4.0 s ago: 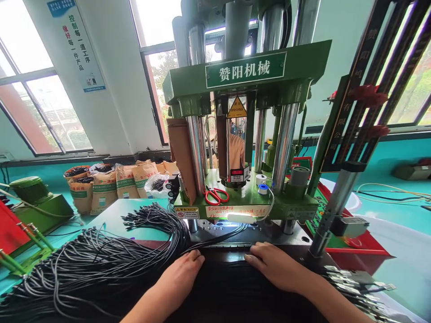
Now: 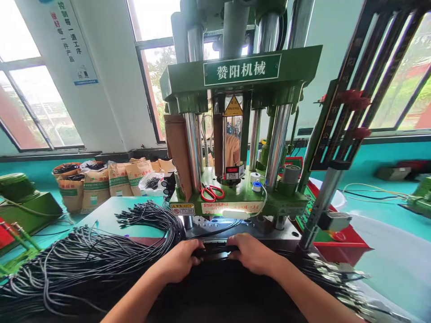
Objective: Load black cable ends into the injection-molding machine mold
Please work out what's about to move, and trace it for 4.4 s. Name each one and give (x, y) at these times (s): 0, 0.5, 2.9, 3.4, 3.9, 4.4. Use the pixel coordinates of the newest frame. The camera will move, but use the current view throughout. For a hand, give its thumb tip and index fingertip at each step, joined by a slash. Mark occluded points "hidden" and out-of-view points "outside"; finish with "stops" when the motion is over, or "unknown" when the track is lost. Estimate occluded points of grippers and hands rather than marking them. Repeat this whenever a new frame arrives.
dark metal slotted fixture bar: (215, 248) (208, 243) (270, 284) (266, 284) (266, 285) (267, 289)
left hand: (198, 262)/(205, 253) (195, 249)/(199, 245) (282, 318)/outside outside (289, 321)/outside (290, 318)/outside
right hand: (232, 255)/(227, 250) (220, 254)/(222, 244) (287, 290)/(268, 279) (282, 296)/(267, 279) stops

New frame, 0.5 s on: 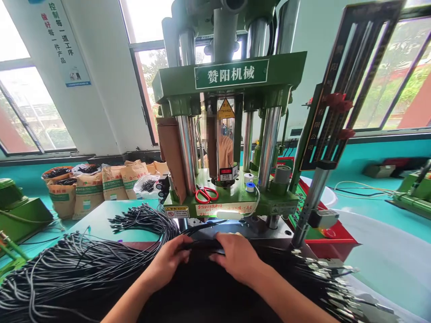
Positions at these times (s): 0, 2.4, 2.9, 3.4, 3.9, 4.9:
dark metal slotted fixture bar: (202, 246) (263, 283) (259, 284) (259, 284) (260, 288) (259, 292)
left hand: (189, 252)/(193, 248) (274, 317)/outside outside (281, 319)/outside (281, 316)/outside (278, 316)/outside
right hand: (214, 256)/(216, 246) (278, 289)/(261, 279) (274, 295)/(260, 279) (272, 297)/(259, 279) (272, 297)/(259, 278) (273, 306)/(259, 286)

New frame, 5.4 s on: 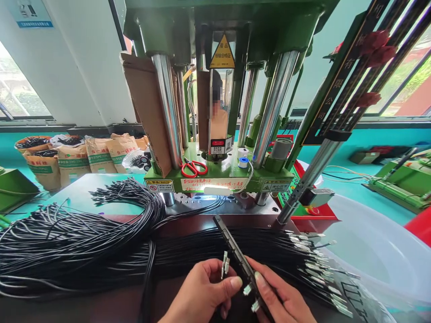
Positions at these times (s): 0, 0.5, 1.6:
dark metal slotted fixture bar: (242, 265) (246, 261) (250, 258)
right hand: (256, 275)/(244, 260) (264, 278)/(251, 259) (262, 270)/(251, 253)

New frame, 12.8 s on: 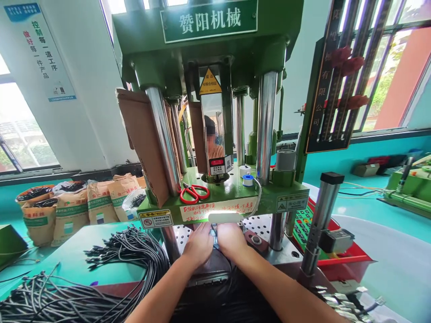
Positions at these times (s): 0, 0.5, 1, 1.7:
left hand: (210, 236)/(215, 224) (214, 241)/(216, 225) stops

